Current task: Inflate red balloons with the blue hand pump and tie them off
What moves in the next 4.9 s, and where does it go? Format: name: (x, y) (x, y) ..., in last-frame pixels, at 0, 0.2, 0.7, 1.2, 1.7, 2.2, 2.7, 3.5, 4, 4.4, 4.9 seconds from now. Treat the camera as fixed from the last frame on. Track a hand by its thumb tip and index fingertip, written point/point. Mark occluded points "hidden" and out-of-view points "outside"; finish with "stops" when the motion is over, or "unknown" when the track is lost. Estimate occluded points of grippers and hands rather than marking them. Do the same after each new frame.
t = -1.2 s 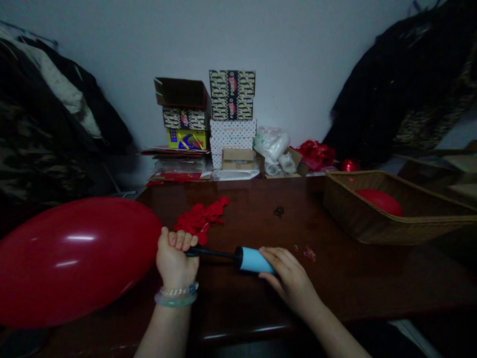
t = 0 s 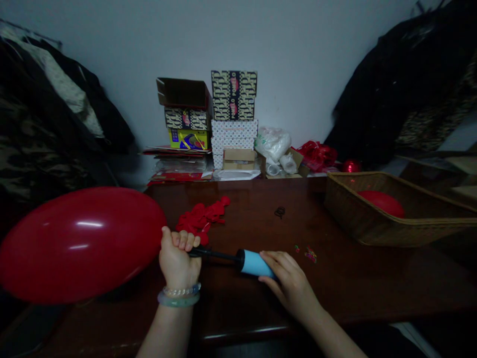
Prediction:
inflated red balloon: (83, 244) (104, 257) (101, 246) (84, 255) (119, 239) (73, 258) (121, 235) (95, 251) (124, 234) (70, 253) (125, 230)
blue hand pump: (254, 264) (249, 263) (243, 267) (253, 264) (241, 270) (252, 262) (242, 271) (253, 263) (243, 268) (256, 260) (245, 271)
left hand: (170, 224)/(175, 246) (177, 224)/(184, 246) (184, 225)/(185, 248) (176, 225)/(175, 246) (190, 228)/(191, 251) (171, 224)/(168, 244) (191, 230)/(190, 251) (174, 226)/(171, 245) (192, 228)/(193, 249) (170, 225)/(169, 247) (193, 229)/(193, 251)
right hand: (264, 277)/(261, 254) (258, 278)/(256, 254) (252, 282)/(250, 256) (262, 278)/(259, 255) (249, 287)/(249, 262) (262, 277)/(260, 253) (249, 287)/(248, 262) (262, 277)/(261, 255) (250, 284)/(249, 260) (266, 275)/(265, 253) (254, 285)/(253, 261)

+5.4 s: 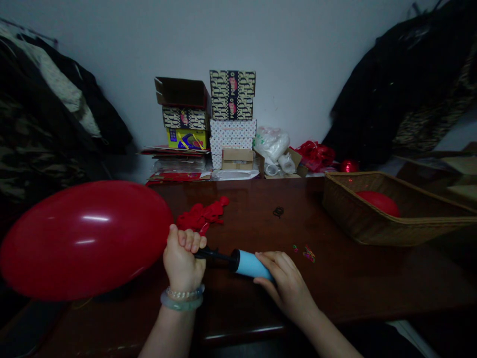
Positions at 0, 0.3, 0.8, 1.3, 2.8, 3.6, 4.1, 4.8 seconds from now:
inflated red balloon: (87, 241) (76, 264) (117, 241) (73, 274) (103, 236) (73, 241) (96, 239) (81, 246)
blue hand pump: (250, 265) (257, 259) (244, 265) (259, 256) (252, 263) stops
left hand: (179, 222)/(182, 246) (168, 219)/(173, 242) (189, 226)/(196, 249) (163, 223)/(172, 244) (177, 230)/(175, 250) (169, 223)/(167, 244) (175, 226)/(173, 247) (171, 224)/(168, 245)
right hand: (258, 279)/(256, 254) (267, 270)/(264, 249) (252, 280)/(251, 257) (265, 269)/(263, 247) (259, 274)/(256, 253) (260, 269)/(258, 246) (256, 273)/(253, 250) (258, 273)/(255, 250)

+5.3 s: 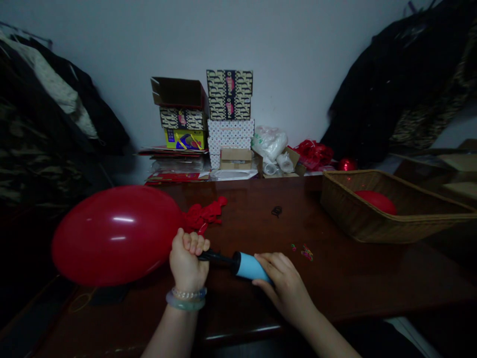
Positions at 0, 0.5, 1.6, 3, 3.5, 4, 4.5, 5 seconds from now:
inflated red balloon: (118, 236) (93, 236) (110, 231) (80, 256) (127, 229) (89, 238) (77, 251) (121, 240)
blue hand pump: (250, 266) (248, 264) (248, 266) (265, 259) (250, 266) (260, 260) (258, 262) (246, 267)
left hand: (187, 228)/(186, 249) (177, 226)/(177, 248) (189, 227)/(188, 249) (179, 224)/(178, 246) (195, 228)/(195, 250) (179, 225)/(178, 247) (168, 228)/(168, 250) (193, 229)/(193, 252)
right hand: (256, 280)/(254, 256) (253, 277)/(251, 253) (254, 279)/(252, 254) (272, 271)/(267, 248) (255, 280)/(253, 257) (267, 271)/(264, 249) (265, 274)/(263, 253) (252, 281)/(250, 258)

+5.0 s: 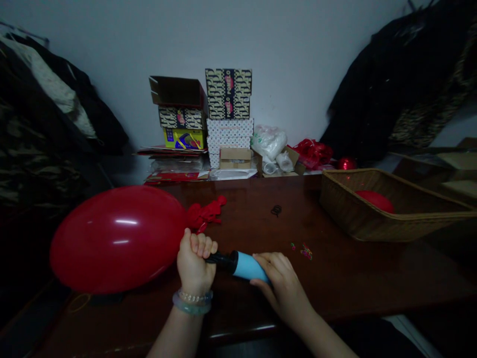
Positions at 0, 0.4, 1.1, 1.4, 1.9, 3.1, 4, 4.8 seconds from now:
inflated red balloon: (119, 240) (76, 269) (131, 238) (67, 241) (104, 239) (82, 262) (134, 246) (121, 243)
blue hand pump: (247, 266) (255, 260) (251, 266) (256, 261) (254, 266) (255, 267) (250, 270) (246, 271)
left hand: (193, 228)/(193, 252) (168, 228)/(167, 251) (204, 227)/(205, 250) (173, 226)/(172, 249) (190, 228)/(188, 250) (171, 227)/(170, 249) (207, 229)/(207, 250) (200, 226)/(203, 249)
right hand: (253, 281)/(251, 258) (264, 273)/(261, 252) (260, 279)/(257, 256) (263, 274)/(259, 252) (262, 278)/(259, 255) (265, 280)/(262, 257) (260, 284)/(258, 262) (262, 285)/(253, 260)

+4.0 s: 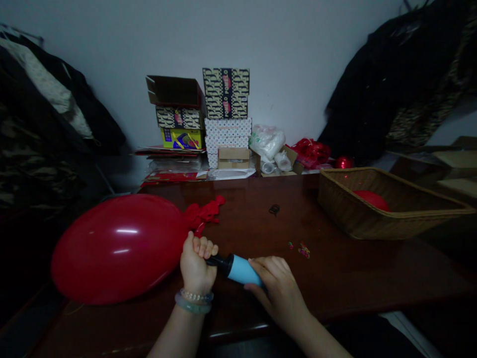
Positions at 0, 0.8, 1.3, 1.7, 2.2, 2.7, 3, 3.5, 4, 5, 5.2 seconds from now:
inflated red balloon: (119, 249) (106, 246) (61, 242) (144, 216) (164, 213) (183, 208) (177, 216) (204, 208) (322, 245) outside hidden
blue hand pump: (243, 271) (239, 271) (265, 247) (273, 237) (299, 220) (298, 227) (297, 228) (315, 227) stops
left hand: (196, 230)/(196, 252) (189, 228)/(192, 250) (168, 227)/(176, 246) (200, 233)/(201, 256) (223, 238)/(223, 264) (228, 238)/(227, 264) (228, 237)/(226, 262) (255, 252)/(254, 286) outside unknown
right hand: (248, 284)/(247, 262) (250, 286)/(243, 261) (273, 260)/(270, 239) (282, 249)/(283, 234) (312, 228)/(314, 216) (315, 233)/(313, 222) (314, 233)/(312, 222) (275, 270)/(270, 262) outside outside/(457, 255) unknown

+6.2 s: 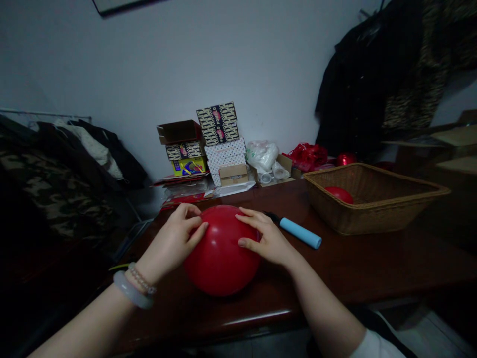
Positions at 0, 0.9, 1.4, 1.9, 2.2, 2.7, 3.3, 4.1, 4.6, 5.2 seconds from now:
inflated red balloon: (222, 251) (233, 256) (231, 243) (222, 254) (224, 255) (208, 253) (221, 258) (238, 269) (253, 260) (251, 263)
small rubber band: hidden hidden hidden hidden hidden hidden hidden (263, 224) (252, 227) (251, 233)
left hand: (207, 225)/(205, 232) (203, 226)/(203, 230) (182, 241)/(182, 254) (181, 245)/(184, 245) (178, 242)/(185, 241) (171, 239)/(174, 244) (203, 256)/(202, 260) (225, 250)/(226, 262) (251, 232)/(252, 243) (246, 239)/(247, 249)
right hand: (238, 244)/(235, 216) (249, 234)/(244, 211) (273, 218)/(253, 225) (286, 237)/(262, 212) (274, 224)/(254, 221) (267, 244)/(267, 212) (281, 242)/(281, 238) (261, 224)/(262, 227) (253, 230)/(253, 232) (260, 223)/(261, 229)

